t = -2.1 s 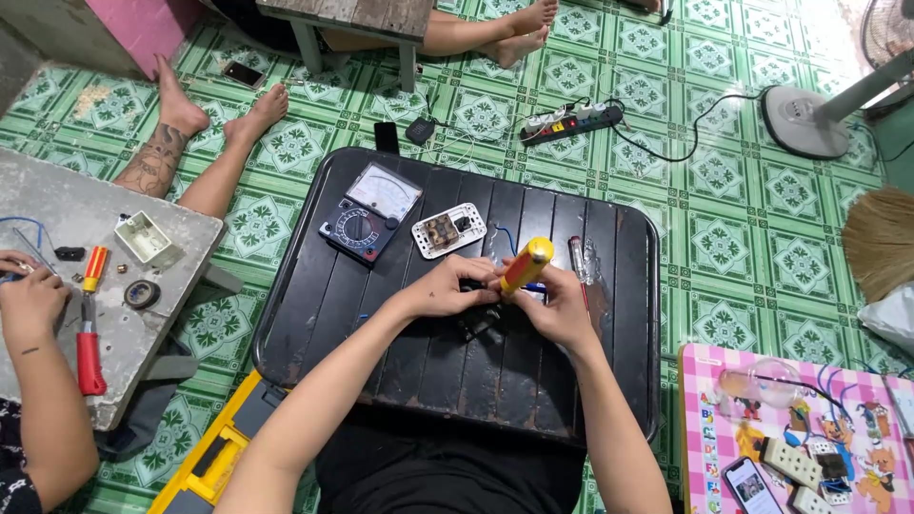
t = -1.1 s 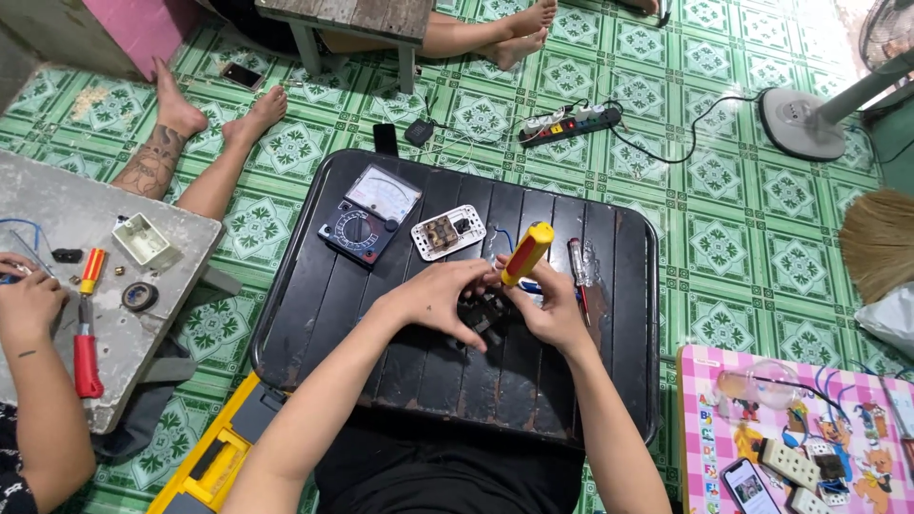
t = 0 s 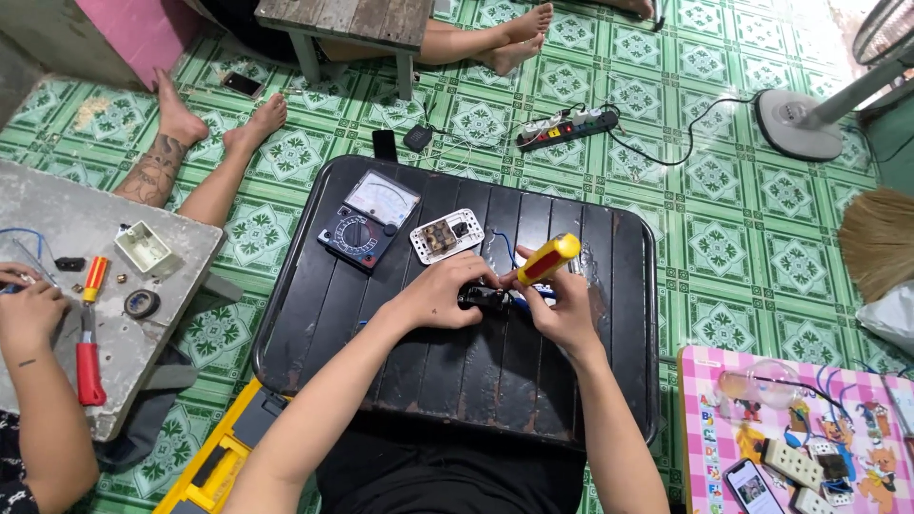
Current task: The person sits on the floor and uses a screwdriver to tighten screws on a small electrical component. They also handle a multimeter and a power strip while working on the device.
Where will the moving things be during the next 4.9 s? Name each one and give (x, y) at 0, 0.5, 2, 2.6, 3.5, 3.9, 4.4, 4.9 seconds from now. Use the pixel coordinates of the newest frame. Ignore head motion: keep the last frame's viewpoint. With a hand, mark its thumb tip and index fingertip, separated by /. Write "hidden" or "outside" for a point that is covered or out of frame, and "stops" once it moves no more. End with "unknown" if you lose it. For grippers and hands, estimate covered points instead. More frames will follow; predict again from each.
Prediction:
yellow and red screwdriver: (541, 264) (531, 266) (520, 274) (538, 277) (531, 273) (535, 273) (531, 278) (524, 277)
left hand: (476, 312)/(490, 290) (477, 312)/(490, 290) (511, 305)/(497, 303) (513, 302)/(502, 299) (515, 316)/(502, 299) (515, 307)/(496, 298) (518, 302)/(501, 300) (505, 332)/(487, 299)
right hand: (517, 284)/(517, 253) (506, 294)/(504, 265) (503, 296)/(508, 280) (500, 298)/(506, 273) (498, 293)/(505, 276) (497, 293)/(506, 272) (495, 298)/(504, 274) (498, 294)/(494, 285)

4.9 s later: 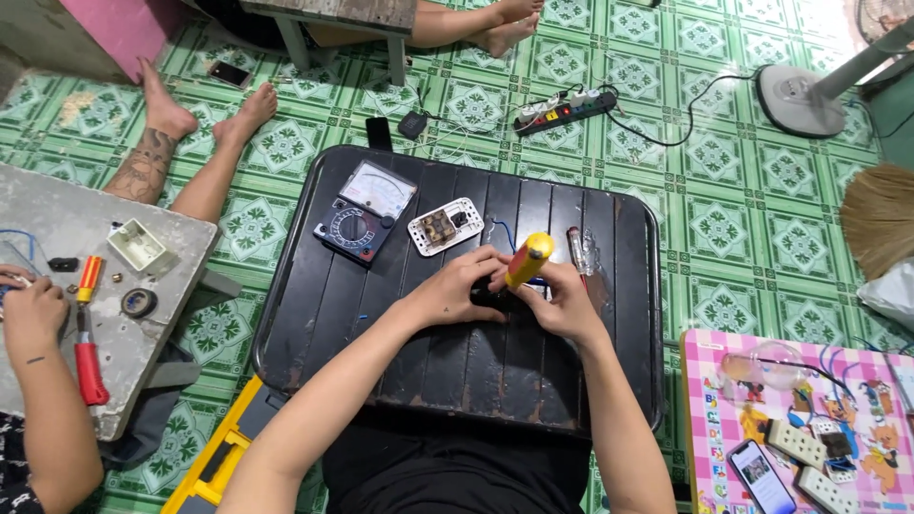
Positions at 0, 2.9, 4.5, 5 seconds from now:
yellow and red screwdriver: (526, 264) (516, 315) stops
white socket block with blue wires: (825, 491) (825, 491) (880, 495) (578, 254)
right hand: (500, 285)/(496, 276) outside/(840, 504) (887, 478)/(905, 465) (614, 243)/(603, 245)

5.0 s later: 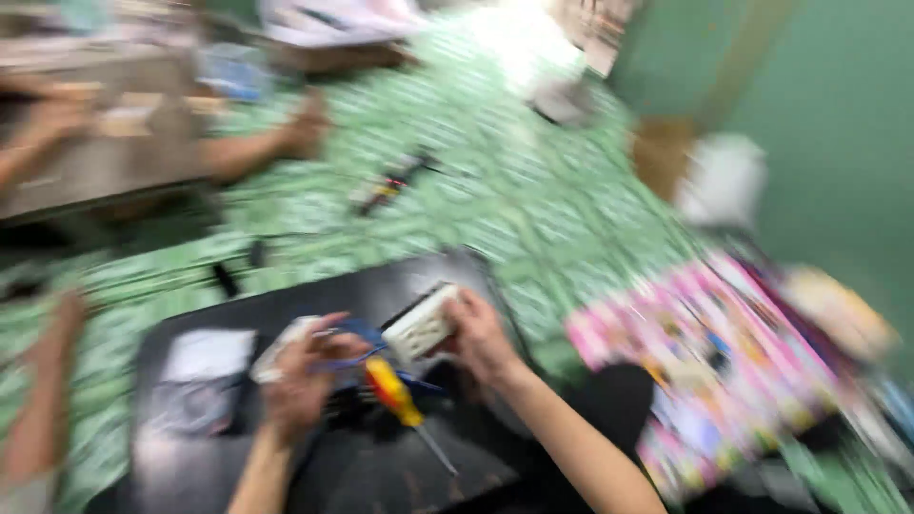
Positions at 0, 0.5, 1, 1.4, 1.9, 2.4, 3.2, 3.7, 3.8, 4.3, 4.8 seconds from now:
small black electrical component: (347, 404) (347, 404) (347, 404) (347, 404) (347, 404) (347, 404) (345, 398) (330, 396) (313, 381) (314, 322) (306, 320)
white socket block with blue wires: (423, 324) (412, 354) (390, 359) (387, 361) (379, 369) (404, 343) (403, 347) (409, 368) stops
left hand: (304, 345)/(342, 320) (338, 340)/(341, 333) (328, 329)/(323, 323) (307, 325)/(316, 323) (302, 326)/(309, 322) (332, 343)/(331, 345) (373, 410)/(341, 388) (323, 421)/(330, 386) (310, 405)/(317, 372) (324, 343)/(295, 315) (311, 336)/(286, 309)
right hand: (445, 301)/(440, 305) (434, 344)/(425, 323) (399, 372)/(398, 331) (401, 355)/(398, 328) (408, 356)/(403, 329) (436, 308)/(434, 298) (440, 307)/(437, 309) (386, 336)/(377, 329) (383, 334)/(374, 327) (374, 348)/(363, 344) (374, 338)/(373, 338)

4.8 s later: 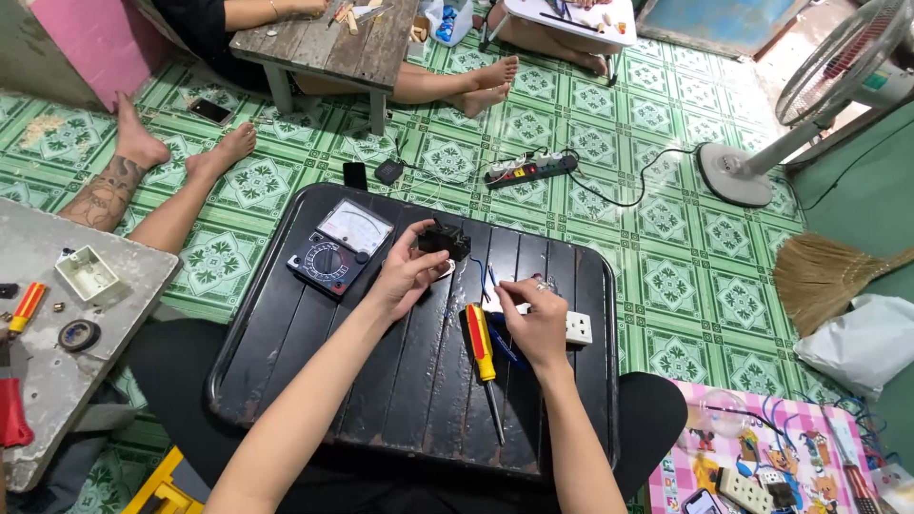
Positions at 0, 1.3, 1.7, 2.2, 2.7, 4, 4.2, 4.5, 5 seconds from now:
small black electrical component: (444, 243) (459, 302) (460, 308) hidden hidden (459, 301) (458, 302) (460, 302) (453, 303)
left hand: (448, 257)/(435, 224) (472, 316)/(473, 305) (480, 309)/(480, 310) (485, 305)/(489, 312) (483, 315)/(482, 308) (464, 317)/(475, 292) (468, 318)/(472, 293) (469, 318)/(471, 292) (463, 315)/(463, 301)
right hand: (498, 288)/(498, 287) (482, 312)/(480, 307) (487, 314)/(484, 308) stops

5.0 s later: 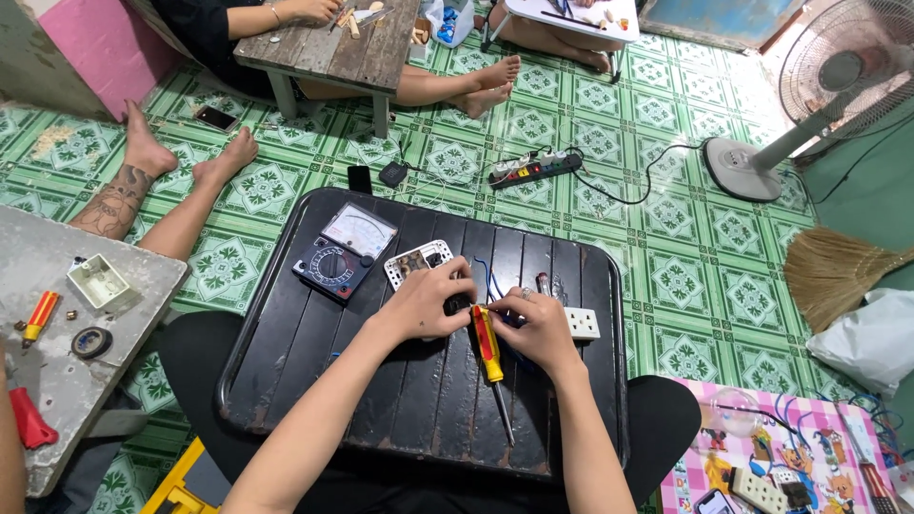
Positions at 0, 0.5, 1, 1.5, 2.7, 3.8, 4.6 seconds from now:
left hand: (469, 316)/(469, 301) (480, 316)/(474, 311) (480, 313)/(475, 310) (484, 313)/(481, 310) (482, 319)/(485, 295) stops

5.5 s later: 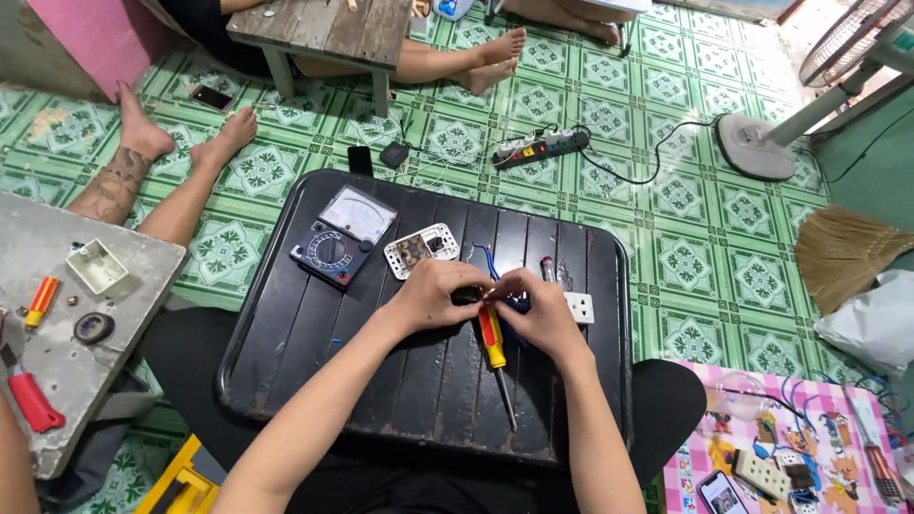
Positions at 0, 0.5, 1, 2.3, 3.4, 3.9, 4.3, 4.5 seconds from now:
yellow and red screwdriver: (494, 347) (494, 347) (496, 361) (512, 274) (487, 273) (497, 275) (504, 280) (501, 282)
small black electrical component: (467, 294) (464, 297) (462, 299) (460, 306) (460, 306) (452, 306) (459, 307) (464, 308)
white socket block with blue wires: (574, 307) (552, 302) (562, 310) stops
left hand: (483, 300)/(491, 293) (478, 304)/(486, 293) (479, 310)/(491, 293) (466, 315)/(469, 306) (469, 318)/(463, 309) (479, 322)/(473, 304) (475, 320)/(475, 307) (486, 316)/(471, 310)
right hand: (493, 306)/(495, 292) (521, 286)/(523, 282) (490, 380)/(503, 361) (483, 293)/(547, 256) (474, 286)/(494, 245) (500, 290)/(504, 265) (504, 297)/(525, 268) (498, 296)/(522, 274)

